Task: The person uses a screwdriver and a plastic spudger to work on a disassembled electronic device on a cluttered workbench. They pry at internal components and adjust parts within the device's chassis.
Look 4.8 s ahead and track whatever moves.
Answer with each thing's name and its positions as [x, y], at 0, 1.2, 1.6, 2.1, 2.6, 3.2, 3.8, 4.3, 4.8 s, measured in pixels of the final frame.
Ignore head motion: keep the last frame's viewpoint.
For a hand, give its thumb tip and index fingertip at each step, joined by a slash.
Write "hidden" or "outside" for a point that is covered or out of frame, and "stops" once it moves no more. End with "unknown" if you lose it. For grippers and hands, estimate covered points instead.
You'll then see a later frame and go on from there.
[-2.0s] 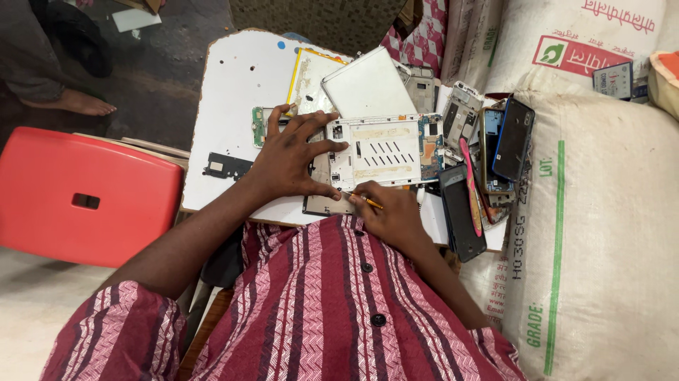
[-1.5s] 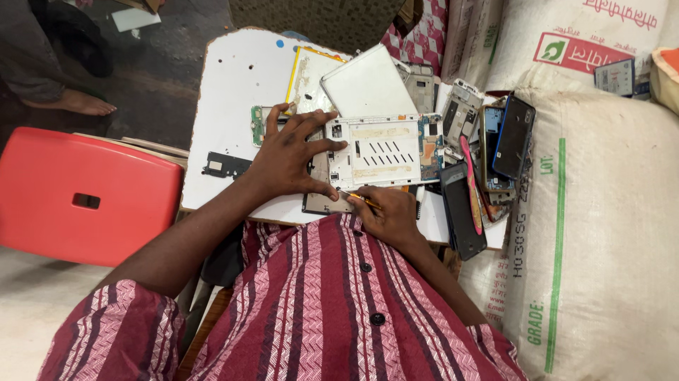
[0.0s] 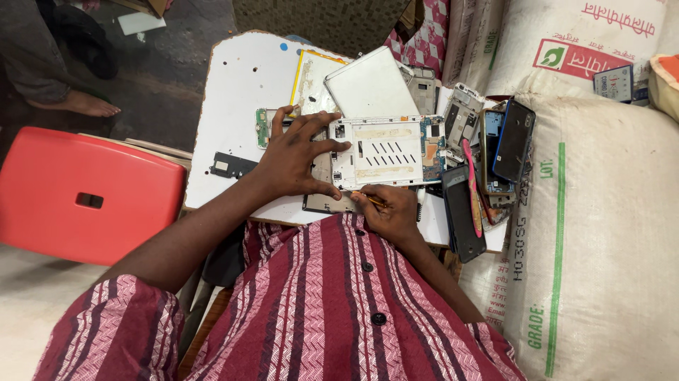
orange-handled screwdriver: [373, 200] [401, 179] [388, 180] [382, 186] [364, 187] [370, 188] [369, 187] [374, 187] [409, 188]
left hand: [341, 201]/[345, 148] [340, 203]/[344, 150] [342, 199]/[346, 149] [337, 201]/[342, 148] [336, 183]/[338, 179] [307, 146]/[306, 141] [304, 155]/[293, 151] [308, 148]/[291, 156] [307, 159]/[286, 162]
right hand: [354, 195]/[357, 191] [391, 170]/[383, 175] [377, 176]/[377, 174] [371, 186]/[373, 184] [357, 188]/[357, 183] [361, 188]/[362, 185] [361, 187]/[362, 182] [375, 182]/[373, 190] [394, 198]/[402, 178]

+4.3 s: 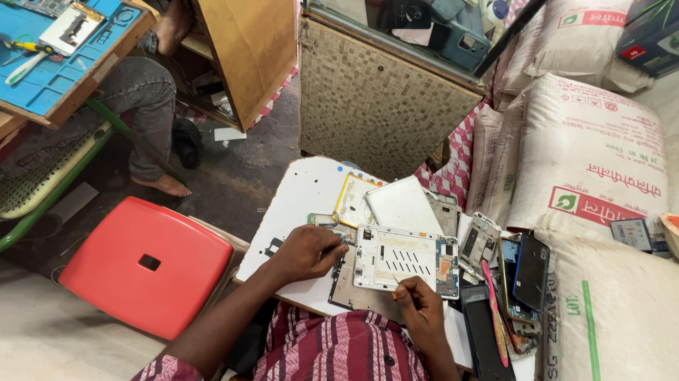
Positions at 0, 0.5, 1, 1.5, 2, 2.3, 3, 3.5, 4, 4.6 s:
white tablet chassis with circuit board: [406, 261] [404, 264] [410, 266] [432, 258] [439, 243] [433, 249] [448, 245] [501, 266] [519, 305] [514, 300]
orange-handled screwdriver: [398, 293] [430, 299] [425, 300] [495, 279] [502, 260] [497, 261] [506, 255] [570, 291] [586, 330] [584, 325]
left hand: [345, 249]/[329, 254] [342, 258]/[324, 258] [343, 255]/[329, 251] [342, 256]/[330, 251] [341, 260]/[331, 253] [338, 256]/[334, 250] [329, 259]/[332, 250] [368, 265]/[367, 253] [374, 263]/[364, 262] [372, 261]/[371, 256]
right hand: [399, 288]/[396, 296] [416, 306]/[425, 289] [435, 312]/[425, 291] [492, 265]/[493, 257] [491, 248]/[492, 244] [485, 252]/[484, 247] [496, 244]/[496, 238] [551, 280]/[549, 273] [563, 315]/[564, 316] [562, 310]/[560, 310]

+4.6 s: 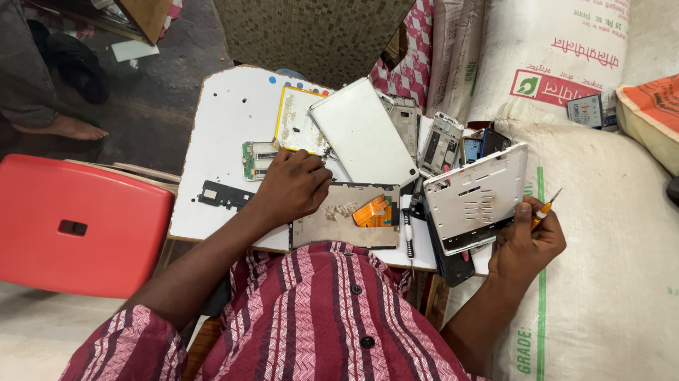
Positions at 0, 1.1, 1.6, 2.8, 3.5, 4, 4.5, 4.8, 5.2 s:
white tablet chassis with circuit board: [476, 199] [436, 183] [403, 177] [369, 185] [350, 194] [345, 198] [351, 192] stops
orange-handled screwdriver: [542, 213] [517, 208] [479, 195] [446, 212] [368, 247] [410, 200] [411, 189] [418, 198] [415, 201]
left hand: [328, 184]/[326, 179] [320, 184]/[332, 175] [322, 178]/[320, 179] [291, 134]/[304, 153] [300, 126]/[303, 146] [321, 136]/[318, 149] [342, 165]/[336, 161] [327, 164]/[330, 158] [324, 166]/[320, 159]
right hand: [522, 202]/[520, 202] [502, 189]/[504, 187] [465, 179]/[468, 177] [431, 190]/[438, 184] [365, 244]/[356, 231] [406, 203]/[408, 191] [410, 197]/[410, 181] [412, 200]/[414, 185] [408, 201]/[412, 188]

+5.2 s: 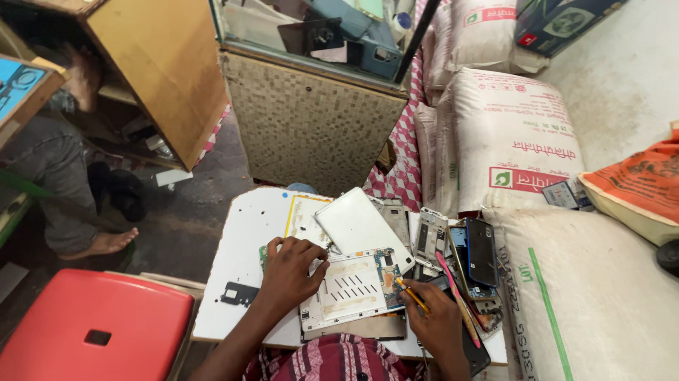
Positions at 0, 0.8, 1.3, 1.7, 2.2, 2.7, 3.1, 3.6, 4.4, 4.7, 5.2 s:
orange-handled screwdriver: [411, 293] [409, 305] [407, 289] [399, 290] [417, 299] [410, 306] [413, 309] [409, 290] [410, 280] stops
left hand: [326, 265]/[323, 259] [377, 301]/[376, 271] [378, 301]/[376, 271] [378, 300]/[376, 270] [378, 301]/[376, 271] [378, 300]/[375, 270] [377, 301]/[375, 271] [378, 300]/[377, 270] [378, 300]/[376, 270] [378, 300]/[376, 270] [379, 300]/[377, 265]
right hand: [404, 294]/[407, 281] [401, 302]/[400, 290] [407, 293]/[407, 284] [400, 296]/[397, 287] [406, 297]/[406, 283] [399, 305]/[396, 290] [400, 306]/[398, 293] [411, 298]/[409, 284] [425, 289]/[419, 278] stops

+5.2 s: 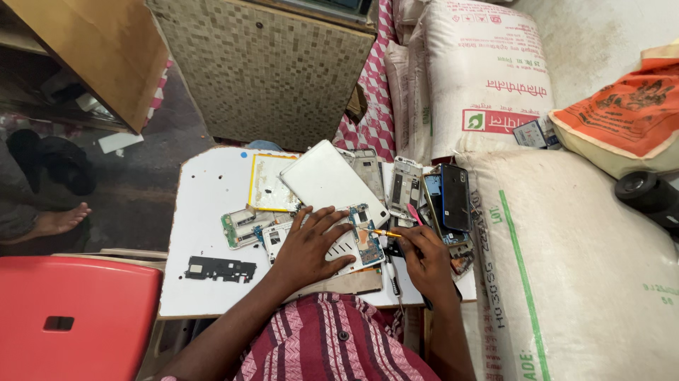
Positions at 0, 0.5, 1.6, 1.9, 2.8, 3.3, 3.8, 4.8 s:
orange-handled screwdriver: [387, 233] [382, 230] [387, 225] [389, 227] [379, 218] [383, 222] [379, 222] [376, 217]
right hand: [402, 239]/[394, 229] [392, 236]/[386, 223] [399, 234]/[394, 220] [398, 234]/[389, 221] [396, 233]/[387, 215] [398, 234]/[388, 218] [392, 229]/[383, 217] [397, 233]/[383, 213]

